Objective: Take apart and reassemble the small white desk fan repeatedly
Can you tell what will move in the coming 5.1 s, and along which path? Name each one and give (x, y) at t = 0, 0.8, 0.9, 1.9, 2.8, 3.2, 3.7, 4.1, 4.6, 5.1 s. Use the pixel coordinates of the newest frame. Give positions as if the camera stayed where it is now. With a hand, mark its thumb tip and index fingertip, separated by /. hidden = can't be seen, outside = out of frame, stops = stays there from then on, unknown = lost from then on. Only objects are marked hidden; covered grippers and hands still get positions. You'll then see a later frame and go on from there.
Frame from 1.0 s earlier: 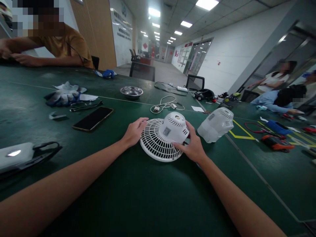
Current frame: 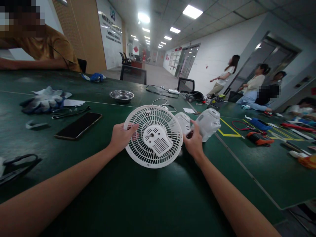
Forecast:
white vented motor cover: (183, 124) (183, 130) (183, 130) hidden hidden hidden hidden hidden hidden hidden
white vented motor cover: hidden hidden hidden hidden hidden (218, 114) (225, 113) (185, 120) (179, 127) (176, 125)
stack of white motor covers: (208, 124) (206, 122) (210, 118) (193, 120) (208, 122) (210, 122) (209, 125) (207, 126) stops
left hand: (139, 125)/(138, 127) (135, 123)/(134, 125) (135, 124)/(134, 125) (135, 124)/(135, 125) (135, 124)/(135, 125) (135, 123)/(135, 124) (134, 124)/(134, 125) (134, 123)/(134, 124) (136, 123)/(136, 127) (129, 118)/(135, 127)
right hand: (180, 133)/(189, 121) (198, 128)/(212, 126) (201, 125)/(215, 124) (188, 127)/(198, 124) (208, 124)/(222, 120) (210, 124)/(224, 119) (214, 123)/(233, 120) (183, 129)/(193, 124) (176, 133)/(182, 123) (168, 135)/(164, 130)

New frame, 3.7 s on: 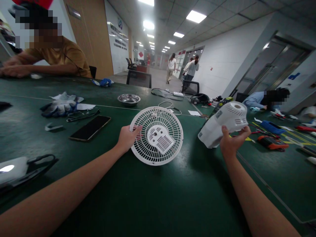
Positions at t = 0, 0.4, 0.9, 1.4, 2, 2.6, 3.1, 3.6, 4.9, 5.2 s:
round white fan grille with motor: (157, 136) (156, 135) (157, 136) (159, 138) (155, 151) (155, 151) (154, 155) (153, 162) (155, 159) (160, 155)
white vented motor cover: (234, 117) (192, 123) (186, 130) (183, 129) (183, 129) (186, 129) (168, 134) (166, 142) stops
left hand: (142, 127)/(142, 128) (142, 127)/(142, 128) (144, 127)/(143, 131) (137, 122)/(143, 130) (145, 129)/(144, 134) (145, 129)/(145, 129) (154, 135)/(159, 125) (160, 154)/(157, 140) (158, 149)/(162, 131) (160, 161)/(162, 123)
right hand: (223, 127)/(242, 124) (190, 132)/(200, 127) (183, 137)/(189, 126) (176, 139)/(171, 133) (176, 143)/(178, 130) (195, 128)/(187, 129) (170, 146)/(181, 124) (171, 153)/(177, 128) (166, 160)/(173, 129) (170, 159)/(175, 129)

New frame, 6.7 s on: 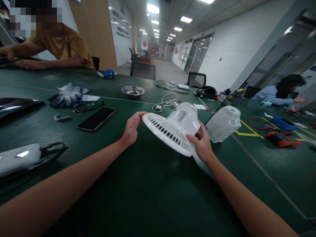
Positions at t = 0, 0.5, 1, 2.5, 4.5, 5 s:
round white fan grille with motor: (169, 134) (170, 133) (158, 125) (159, 125) (164, 135) (158, 140)
white vented motor cover: (185, 119) (180, 132) (198, 128) hidden hidden hidden
stack of white motor covers: (223, 124) (223, 124) (223, 124) (229, 120) (224, 123) (224, 123)
left hand: (140, 115)/(149, 114) (155, 125)/(154, 126) (148, 121)/(146, 121) (148, 121)/(146, 120) (138, 110)/(149, 122) (149, 122)/(151, 124)
right hand: (186, 134)/(191, 120) (187, 130)/(184, 123) (200, 130)/(205, 121) (224, 123)/(239, 122) (181, 136)/(184, 126) (185, 131)/(193, 118)

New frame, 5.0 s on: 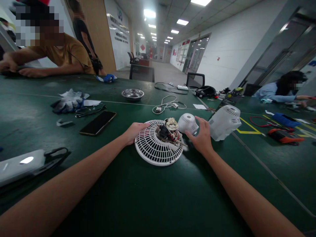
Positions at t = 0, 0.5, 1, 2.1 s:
round white fan grille with motor: (159, 142) (159, 141) (160, 146) (158, 152)
white vented motor cover: (188, 124) (185, 120) (171, 129) (171, 133)
left hand: (150, 125)/(151, 127) (150, 124)/(150, 121) (160, 135)/(162, 122) (162, 144)/(165, 129)
right hand: (186, 132)/(193, 118) (194, 124)/(191, 120) (176, 141)/(181, 120) (171, 147)/(178, 119)

